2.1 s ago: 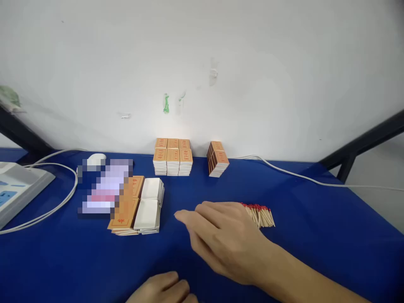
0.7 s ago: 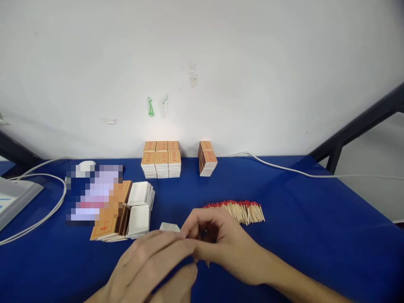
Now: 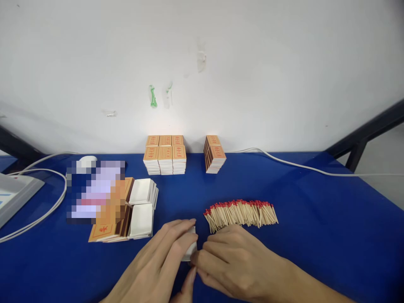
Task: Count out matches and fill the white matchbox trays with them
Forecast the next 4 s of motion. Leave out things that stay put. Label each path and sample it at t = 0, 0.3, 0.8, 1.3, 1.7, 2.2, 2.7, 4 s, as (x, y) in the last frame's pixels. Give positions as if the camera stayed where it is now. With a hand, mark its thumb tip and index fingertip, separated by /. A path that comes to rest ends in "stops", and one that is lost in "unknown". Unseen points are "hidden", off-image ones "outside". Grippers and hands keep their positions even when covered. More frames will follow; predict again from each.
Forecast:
white matchbox tray: (189, 244) (190, 241) (189, 238) (190, 238) (189, 238) (186, 241) (181, 245) (181, 245)
small bunch of red-tipped matches: (211, 220) (211, 220) (211, 220) (211, 220) (204, 223) (203, 224) (197, 221) (199, 223)
left hand: (180, 259)/(198, 237) (176, 256)/(195, 234) (177, 256)/(194, 232) (184, 256)/(195, 233) (181, 252)/(194, 234) (178, 259)/(196, 229) (181, 257)/(196, 224) (186, 259)/(196, 231)
right hand: (197, 260)/(208, 270) (199, 256)/(210, 266) (207, 231)/(204, 238) (215, 214)/(212, 218) (210, 218)/(207, 214) (213, 216)/(213, 221) (210, 214)/(207, 221) (209, 215)/(209, 224)

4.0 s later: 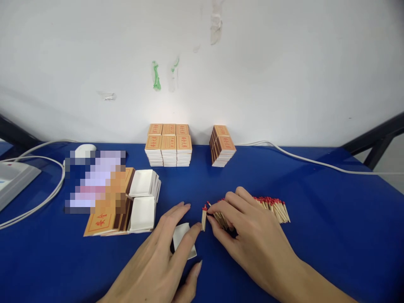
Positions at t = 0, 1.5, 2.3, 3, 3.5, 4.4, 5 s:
left hand: (189, 255)/(201, 226) (187, 254)/(206, 219) (190, 255)/(199, 218) (189, 256)/(203, 223) (188, 257)/(208, 232) (186, 252)/(196, 226) (174, 255)/(198, 229)
right hand: (215, 210)/(215, 220) (215, 208)/(206, 208) (219, 211)/(211, 211) (218, 219)/(217, 226) (220, 216)/(217, 224) (223, 212)/(225, 222) (222, 211)/(226, 224)

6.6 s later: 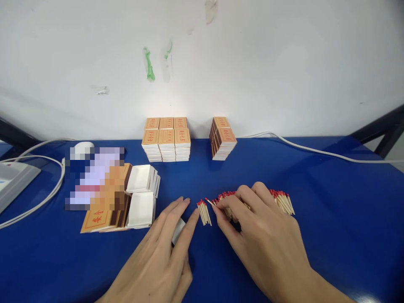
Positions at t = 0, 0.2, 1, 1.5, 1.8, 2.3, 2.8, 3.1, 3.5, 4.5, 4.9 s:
right hand: (225, 201)/(227, 215) (221, 208)/(226, 223) (219, 208)/(223, 220) (225, 203)/(227, 216) (223, 204)/(226, 219) (222, 205)/(227, 220) (222, 204)/(225, 217) (229, 203)/(224, 210) (225, 205)/(225, 212) (227, 205)/(225, 210) (231, 204)/(225, 207)

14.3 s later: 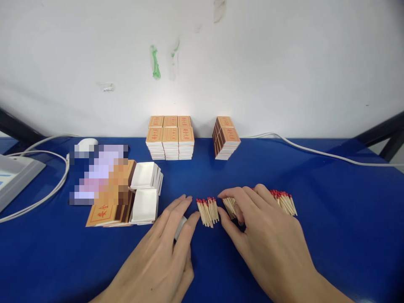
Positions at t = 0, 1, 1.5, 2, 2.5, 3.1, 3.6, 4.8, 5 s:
right hand: (229, 203)/(225, 202) (236, 204)/(225, 199) (232, 204)/(227, 201) (231, 202)/(231, 209) (230, 201)/(235, 215) (234, 203)/(231, 206) (235, 202)/(231, 205) (241, 202)/(232, 202) (242, 202)/(233, 202)

